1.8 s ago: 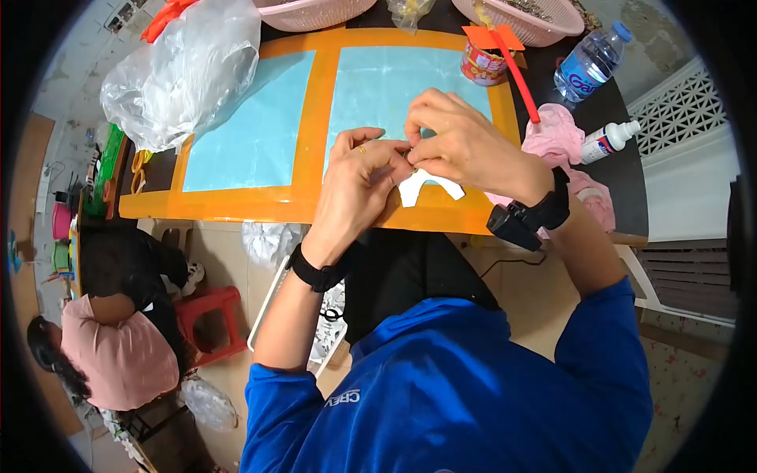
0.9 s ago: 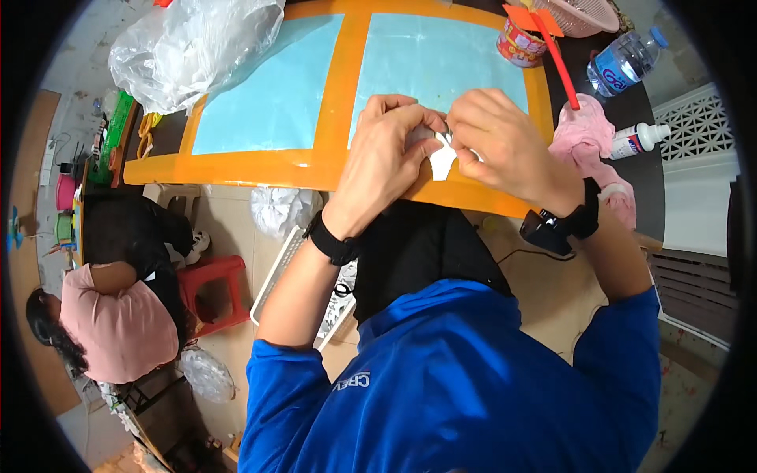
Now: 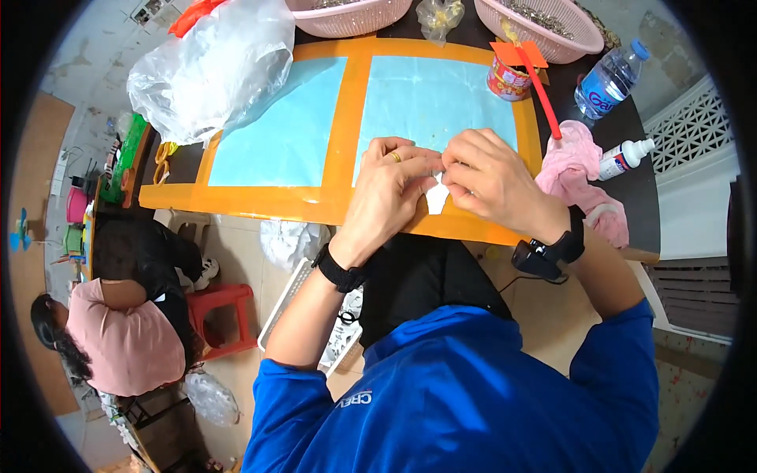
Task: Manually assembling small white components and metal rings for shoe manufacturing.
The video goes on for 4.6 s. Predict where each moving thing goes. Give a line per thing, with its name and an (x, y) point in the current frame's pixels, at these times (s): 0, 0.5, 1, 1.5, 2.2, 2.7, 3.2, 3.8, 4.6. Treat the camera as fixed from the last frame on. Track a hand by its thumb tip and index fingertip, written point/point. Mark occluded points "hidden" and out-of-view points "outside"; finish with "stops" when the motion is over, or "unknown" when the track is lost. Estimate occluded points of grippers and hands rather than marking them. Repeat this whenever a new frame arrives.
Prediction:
left hand: (429, 183)/(439, 166) (431, 183)/(440, 171) (424, 184)/(427, 177) (424, 187)/(429, 179) (401, 192)/(418, 179) (411, 180)/(427, 169) (420, 180)/(431, 170) (423, 184)/(430, 175) (408, 192)/(419, 181)
right hand: (453, 188)/(456, 179) (451, 188)/(458, 182) (450, 190)/(455, 183) (451, 194)/(448, 183) stops

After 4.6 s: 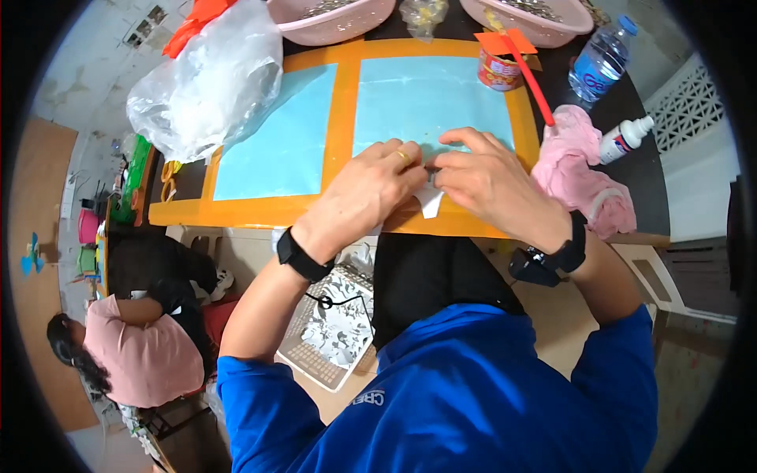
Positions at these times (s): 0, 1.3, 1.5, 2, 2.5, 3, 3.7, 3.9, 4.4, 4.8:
white shoe piece with metal loops: (429, 197) (428, 192) (434, 198) (437, 190) (441, 188) (445, 187) (443, 188) (435, 187) (440, 185) (441, 183)
left hand: (407, 192)/(417, 181) (388, 189)/(392, 169) (412, 206)/(431, 182) (421, 216)/(433, 180) (424, 217)/(435, 182) (427, 220)/(437, 190) (429, 216)/(436, 189) (434, 214)/(443, 189) stops
right hand: (449, 191)/(444, 183) (449, 192)/(444, 183) (448, 191)/(445, 184) (461, 187)/(447, 183) (457, 172)/(443, 174) (448, 178)/(441, 167) (453, 182)/(451, 171) (448, 180)/(451, 171) (460, 176)/(464, 173) (451, 172)/(447, 165)

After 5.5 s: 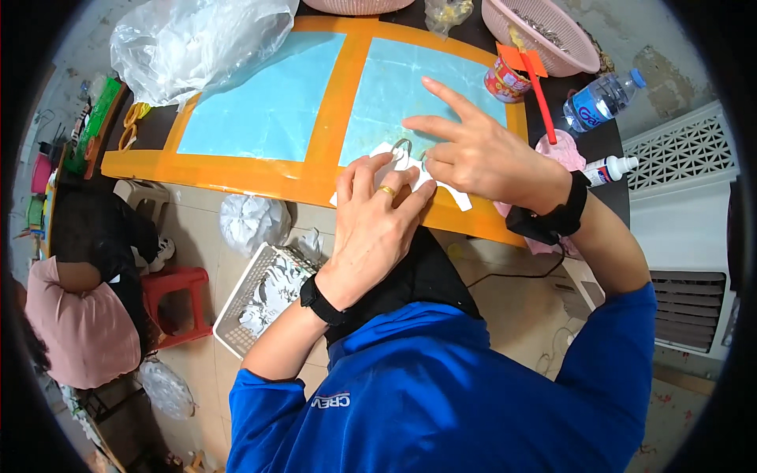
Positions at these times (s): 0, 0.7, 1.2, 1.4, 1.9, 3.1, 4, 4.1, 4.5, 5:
left hand: (419, 205)/(428, 184) (420, 205)/(434, 183) (420, 206)/(433, 184) (412, 203)/(429, 170) (407, 204)/(433, 169) (407, 220)/(446, 182) (405, 218)/(430, 179) (406, 217)/(431, 180) (401, 216)/(426, 180) (400, 203)/(416, 175)
right hand: (450, 173)/(453, 165) (448, 165)/(454, 163) (450, 175)/(454, 172) (447, 179)/(451, 173) (452, 186)/(450, 174) (445, 155)/(434, 136) (429, 156)/(434, 158) (428, 155)/(435, 158) (448, 156)/(442, 138) (439, 182)/(442, 176)

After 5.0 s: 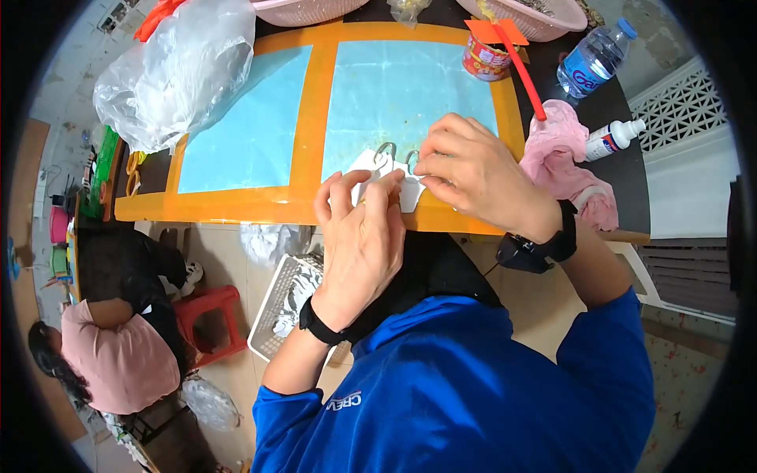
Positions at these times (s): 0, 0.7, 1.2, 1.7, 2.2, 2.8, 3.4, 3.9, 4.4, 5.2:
left hand: (390, 208)/(399, 178) (402, 186)/(405, 174) (396, 183)/(401, 169) (401, 186)/(404, 168) (400, 190)/(400, 179) (402, 214)/(406, 185) (392, 212)/(405, 184) (399, 216)/(415, 183) (401, 220)/(414, 183) (375, 215)/(362, 183)
right hand: (427, 180)/(429, 173) (426, 178)/(429, 167) (427, 179)/(431, 169) (423, 179)/(427, 171) (429, 179)/(430, 169) (432, 202)/(437, 188) (431, 211)/(432, 188) (433, 210)/(434, 189) (447, 186)/(444, 167) (442, 175)/(427, 169)

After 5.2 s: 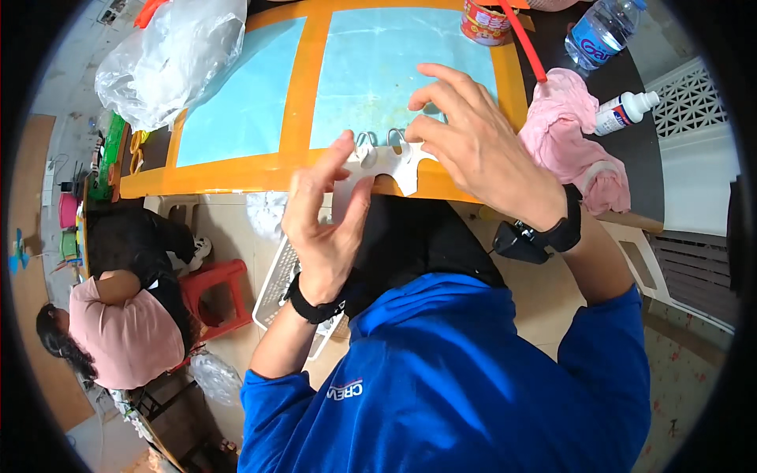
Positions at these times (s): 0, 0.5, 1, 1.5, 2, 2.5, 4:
white shoe piece with metal loops: (400, 163) (407, 158) (420, 155) (424, 163) stops
metal ring: (395, 138) (389, 139) (402, 138) (405, 147) (405, 151) (410, 151) (413, 150)
left hand: (364, 181)/(348, 147) (387, 173)/(367, 112) (398, 175)/(385, 122) (400, 170)/(384, 111) (400, 171)/(382, 115) (401, 172)/(391, 119) (404, 169)/(397, 119)
right hand: (435, 139)/(419, 133) (439, 137)/(428, 129) (434, 152)/(434, 137) (426, 157)/(426, 145) (431, 149)/(436, 141) (426, 154)/(436, 154) (432, 154)/(412, 116)

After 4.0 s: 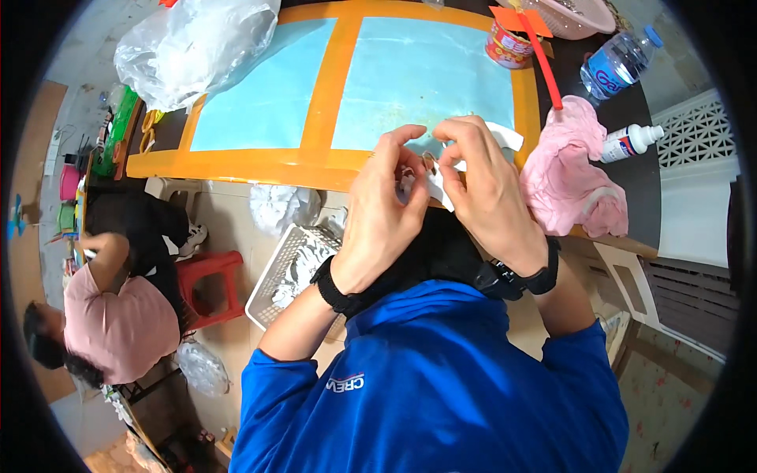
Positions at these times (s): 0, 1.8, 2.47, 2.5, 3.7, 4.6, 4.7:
white shoe piece with metal loops: (439, 181) (438, 164) (435, 157) (435, 157) (427, 159) (419, 147) (418, 145)
metal ring: (429, 162) (423, 155) (418, 161) (417, 161) (414, 161) (389, 154) (388, 152)
left hand: (419, 178)/(418, 131) (427, 168)/(433, 143) (427, 167)/(410, 129) (428, 167)/(408, 128) (425, 169)/(407, 127) (406, 150)/(373, 118) (403, 150)/(375, 118)
right hand: (447, 167)/(434, 130) (453, 167)/(453, 139) (443, 163)/(453, 135) (441, 163)/(452, 133) (431, 158)/(446, 135) (416, 159)/(448, 126) (417, 160)/(448, 120)

